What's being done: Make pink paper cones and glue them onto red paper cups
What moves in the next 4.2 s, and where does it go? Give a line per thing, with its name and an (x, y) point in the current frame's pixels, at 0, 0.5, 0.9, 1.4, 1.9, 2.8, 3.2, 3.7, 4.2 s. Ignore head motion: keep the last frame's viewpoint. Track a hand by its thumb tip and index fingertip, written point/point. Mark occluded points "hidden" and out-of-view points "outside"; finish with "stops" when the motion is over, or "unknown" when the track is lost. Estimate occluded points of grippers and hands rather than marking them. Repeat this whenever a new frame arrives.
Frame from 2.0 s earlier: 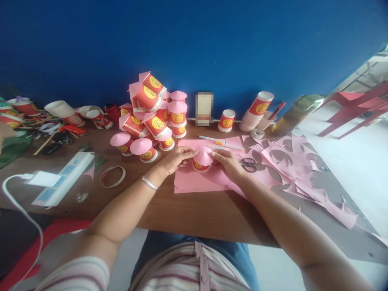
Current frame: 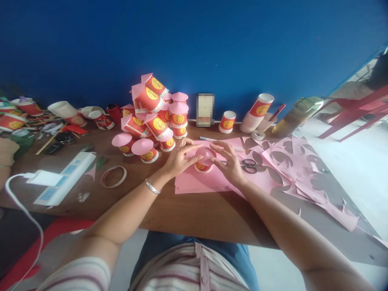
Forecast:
left hand: (202, 157)/(203, 146) (202, 159)/(203, 150) (203, 160)/(207, 142) (202, 158)/(208, 144) (201, 146)/(204, 144) (202, 151)/(205, 147) (202, 152)/(204, 147) (206, 161)/(208, 150) (205, 159)/(209, 147)
right hand: (210, 158)/(208, 146) (208, 159)/(205, 149) (207, 162)/(205, 145) (207, 160)/(204, 146) (214, 149)/(210, 141) (206, 159)/(204, 144) (205, 161)/(206, 143) (204, 162)/(203, 146) (208, 161)/(206, 145)

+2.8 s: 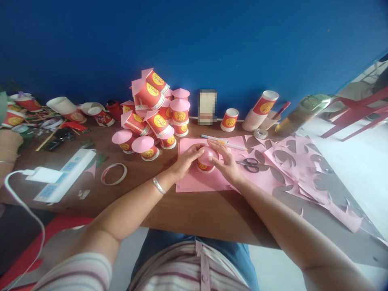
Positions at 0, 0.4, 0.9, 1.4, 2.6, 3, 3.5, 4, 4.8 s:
left hand: (204, 149)/(207, 146) (204, 151)/(205, 145) (208, 159)/(210, 148) (207, 158)/(211, 145) (207, 158)/(212, 146) (206, 158)/(212, 146) (206, 158)/(211, 146) (203, 157)/(211, 142) (204, 160)/(210, 142)

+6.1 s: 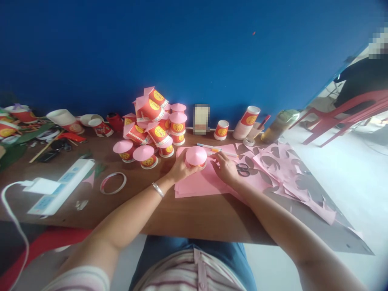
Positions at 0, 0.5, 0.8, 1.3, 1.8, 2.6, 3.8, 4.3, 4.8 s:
pink paper cone: (196, 155) (192, 152) (191, 151) (189, 150) (192, 153) (194, 156) stops
black-handled scissors: (241, 169) (241, 169) (236, 166) (227, 154) (207, 157) stops
right hand: (213, 160)/(210, 158) (240, 169)/(234, 169) (247, 168)/(243, 168) (228, 164)/(224, 157) (207, 166)/(202, 164) (207, 168)/(202, 166) stops

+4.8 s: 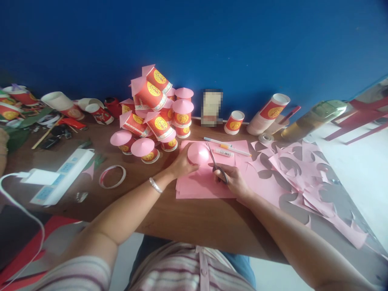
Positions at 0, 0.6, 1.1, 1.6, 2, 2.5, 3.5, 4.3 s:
left hand: (200, 164)/(199, 145) (200, 165)/(199, 145) (200, 164)/(200, 144) (199, 164)/(199, 144) (200, 164)/(199, 145) (202, 164)/(201, 144) (198, 155)/(197, 139) (200, 157)/(204, 145)
right hand: (214, 169)/(207, 167) (214, 169)/(208, 169) (215, 169)/(209, 172) (215, 169)/(210, 175) (215, 169)/(211, 175) (215, 169)/(209, 173) (214, 169)/(208, 168) (215, 169)/(209, 167)

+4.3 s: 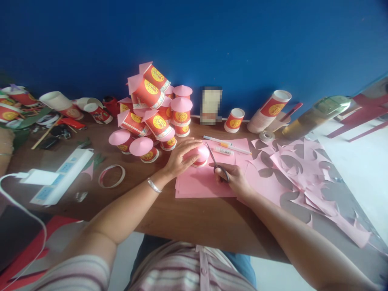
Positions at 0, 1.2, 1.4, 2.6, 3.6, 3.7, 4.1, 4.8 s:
black-handled scissors: (216, 166) (218, 165) (218, 165) (241, 170) (245, 170) (246, 170) (253, 175) (253, 175)
left hand: (199, 156)/(203, 144) (200, 155)/(204, 145) (200, 155)/(204, 145) (188, 148)/(194, 135) (188, 144)/(189, 137) (189, 144)/(189, 137) (188, 143)/(188, 138) (193, 146)/(191, 139)
right hand: (215, 168)/(208, 166) (219, 165)/(210, 166) (219, 165)/(210, 166) (249, 173)/(242, 170) unknown

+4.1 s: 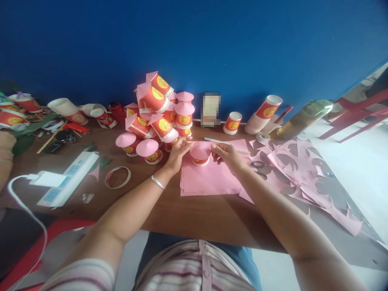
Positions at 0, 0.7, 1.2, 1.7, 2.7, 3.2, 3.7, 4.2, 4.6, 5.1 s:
left hand: (192, 143)/(191, 139) (196, 146)/(194, 140) (195, 145)/(193, 140) (195, 145)/(193, 140) (202, 153)/(205, 141) (202, 152)/(203, 136) stops
right hand: (209, 144)/(213, 155) (209, 148)/(212, 156) (208, 148)/(213, 156) (209, 148)/(211, 154) (205, 151)/(201, 142) (206, 152)/(207, 135) (205, 152)/(207, 136) (199, 163)/(212, 136) (197, 164)/(211, 138) (203, 154)/(210, 134)

